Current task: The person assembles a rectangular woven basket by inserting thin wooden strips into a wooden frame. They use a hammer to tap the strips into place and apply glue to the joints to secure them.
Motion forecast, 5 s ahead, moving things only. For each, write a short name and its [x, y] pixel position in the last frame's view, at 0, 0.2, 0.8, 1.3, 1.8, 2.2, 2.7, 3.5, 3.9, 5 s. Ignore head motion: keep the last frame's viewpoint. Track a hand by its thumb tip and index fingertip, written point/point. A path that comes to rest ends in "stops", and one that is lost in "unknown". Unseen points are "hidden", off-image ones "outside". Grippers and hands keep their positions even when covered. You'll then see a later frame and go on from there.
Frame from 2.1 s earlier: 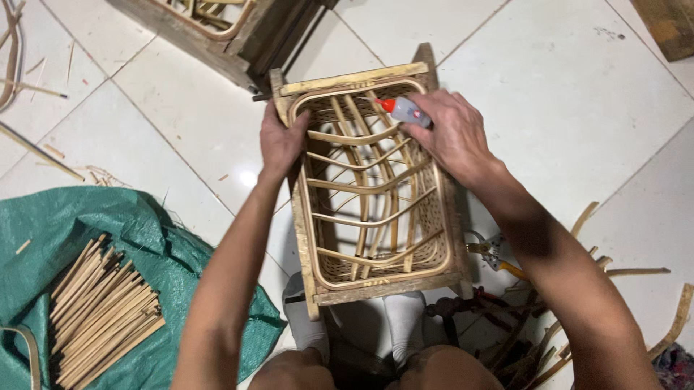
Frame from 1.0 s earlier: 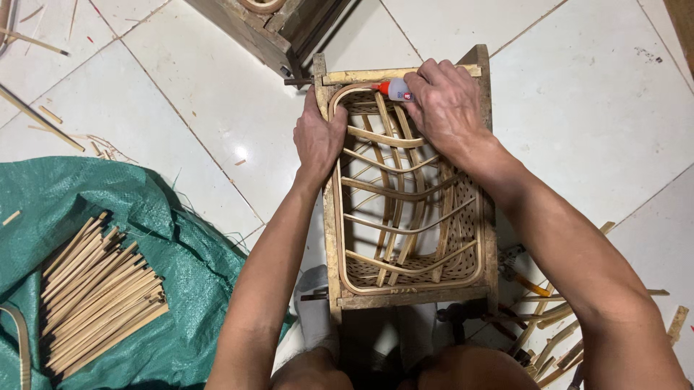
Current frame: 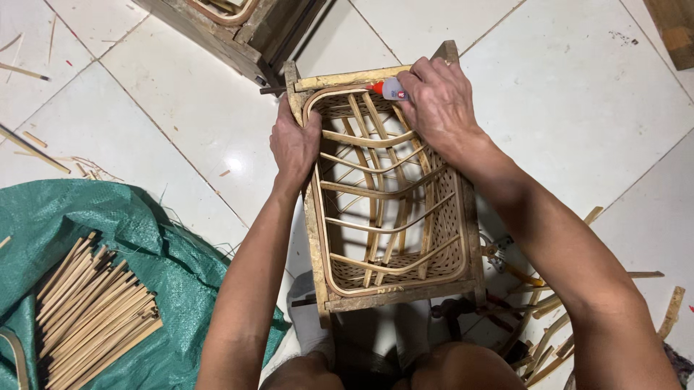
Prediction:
small glue bottle with red nozzle: [390, 89] [409, 86] [436, 90] [458, 93] [472, 163] [466, 154] [468, 192] [467, 236] [473, 263] [486, 328]
left hand: [313, 116]/[292, 92] [314, 115]/[292, 91] [318, 117]/[299, 95] [318, 120]/[299, 101] [315, 121]/[298, 105] [312, 123]/[292, 103] [311, 121]/[300, 105] [307, 127]/[294, 107] [307, 129]/[292, 107] [302, 152]/[289, 139]
right hand: [406, 101]/[404, 78] [422, 99]/[421, 75] [447, 102]/[451, 79] [468, 104]/[471, 83] [474, 159]/[464, 170] [474, 151]/[460, 165] [473, 188]/[466, 206] [473, 234]/[467, 246] [476, 262]/[470, 272] [488, 333]/[487, 341]

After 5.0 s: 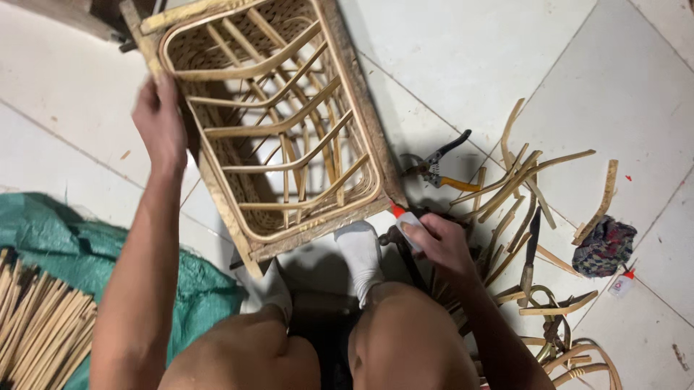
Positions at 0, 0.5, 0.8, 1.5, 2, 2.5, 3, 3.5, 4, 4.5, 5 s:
small glue bottle with red nozzle: [408, 224] [397, 205] [392, 201] [377, 206] [354, 213] [329, 224] [307, 240] [295, 244] [261, 207] [226, 189] [211, 176]
left hand: [173, 81]/[161, 73] [272, 260]/[221, 215] [269, 257]/[219, 216] [271, 258]/[223, 218] [270, 254]/[220, 215] [269, 254]/[218, 214] [261, 250]/[220, 213] [256, 249]/[219, 212] [254, 249]/[224, 213] [248, 243]/[227, 213] [246, 240]/[226, 211]
right hand: [409, 227]/[413, 236] [405, 219]/[405, 191] [406, 215]/[399, 186] [389, 219]/[381, 197] [367, 230]/[359, 206] [346, 240]/[333, 215] [321, 254]/[310, 229] [306, 258]/[301, 235] [268, 214]/[258, 197] [254, 167]/[205, 176] [210, 157]/[190, 156]

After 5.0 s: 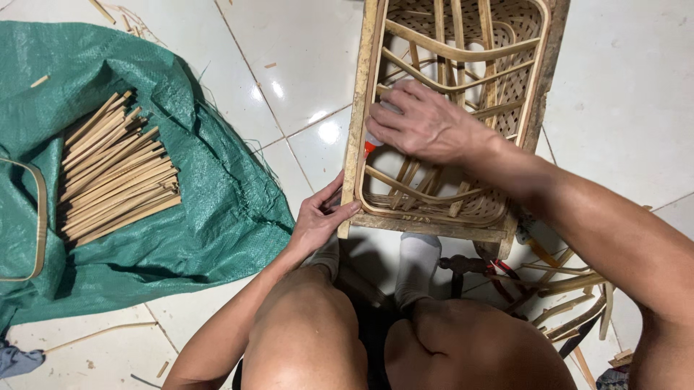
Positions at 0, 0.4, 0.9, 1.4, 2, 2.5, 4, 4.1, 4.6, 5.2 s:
small glue bottle with red nozzle: [374, 138] [388, 103] [387, 90] [407, 32] outside outside outside outside outside outside
left hand: [356, 207]/[346, 172] [355, 207]/[345, 173] [357, 205]/[347, 171] [357, 203]/[348, 169] [356, 198]/[346, 163] [357, 195]/[346, 158] [356, 192]/[347, 154] stops
right hand: [383, 121]/[372, 111] [411, 85]/[388, 79] [409, 73]/[384, 63] [435, 19]/[408, 10] outside outside outside outside [515, 7]/outside [551, 15]/outside

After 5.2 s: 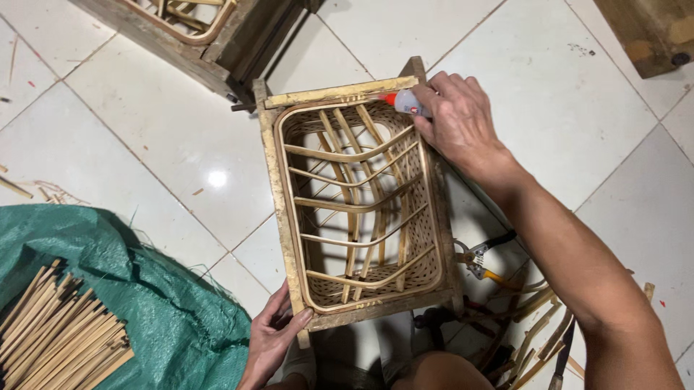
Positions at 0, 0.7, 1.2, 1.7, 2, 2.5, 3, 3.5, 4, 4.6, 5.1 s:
small glue bottle with red nozzle: [407, 102] [437, 93] [457, 161] [441, 163] [442, 187] [444, 209] [450, 253] [455, 298] [458, 302] [443, 300] [430, 303]
left hand: [307, 314]/[290, 279] [304, 313]/[288, 281] [302, 309]/[285, 279] [299, 312]/[280, 282] [299, 313]/[281, 283] [301, 316]/[284, 283] [302, 318]/[286, 285] [300, 318]/[284, 286] [321, 333]/[286, 283] stops
right hand: [418, 116]/[417, 88] [452, 103]/[450, 81] [460, 162]/[452, 171] [450, 161]/[437, 177] [452, 187]/[440, 201] [450, 209]/[441, 222] [456, 254]/[447, 261] [462, 301]/[454, 307] [464, 317]/[468, 291] [456, 316]/[451, 291] [443, 320]/[438, 296]

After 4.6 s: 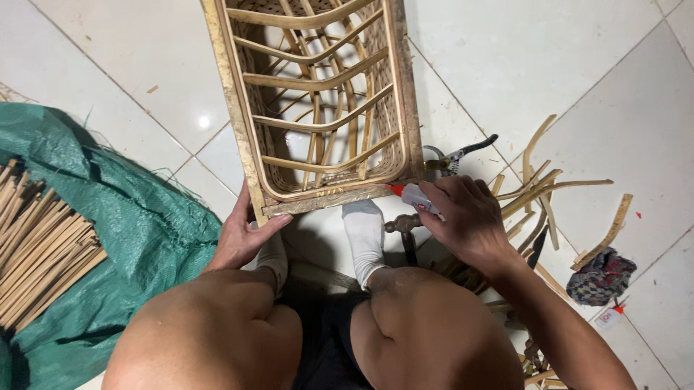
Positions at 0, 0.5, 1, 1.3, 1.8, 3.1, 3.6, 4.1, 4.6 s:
small glue bottle with red nozzle: [413, 195] [399, 197] [380, 201] [369, 203] [346, 205] [437, 158] [433, 77] [437, 65] outside
left hand: [285, 220]/[253, 173] [286, 220]/[252, 173] [287, 220]/[251, 170] [287, 222]/[251, 169] [285, 221]/[249, 168] [265, 190]/[254, 165] stops
right hand: [424, 213]/[423, 184] [410, 216]/[409, 189] [390, 222]/[390, 195] [380, 226]/[379, 199] [358, 225]/[355, 202] [443, 161]/[431, 171] [438, 75]/[428, 94] [444, 64]/[429, 80] outside

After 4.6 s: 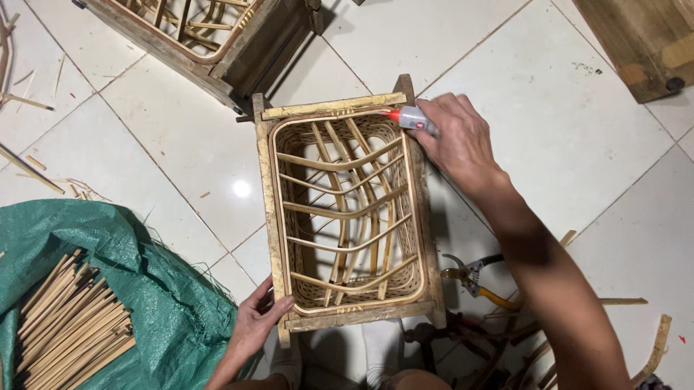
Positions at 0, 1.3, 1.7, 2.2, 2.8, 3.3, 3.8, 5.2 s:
small glue bottle with red nozzle: [411, 118] [280, 243] [278, 239] [278, 182] [280, 182] [270, 119] [272, 110] [526, 183]
left hand: [289, 301]/[276, 275] [278, 309]/[277, 286] [279, 309]/[278, 286] [280, 306]/[277, 285] [282, 304]/[280, 282] [278, 297]/[276, 277] [280, 293]/[278, 272] [269, 295]/[268, 280]
right hand: [417, 134]/[420, 107] [298, 225]/[269, 230] [295, 223]/[267, 227] [292, 164]/[269, 168] [289, 167]/[270, 165] [281, 107]/[265, 106] [283, 93]/[268, 92] [507, 188]/[518, 180]

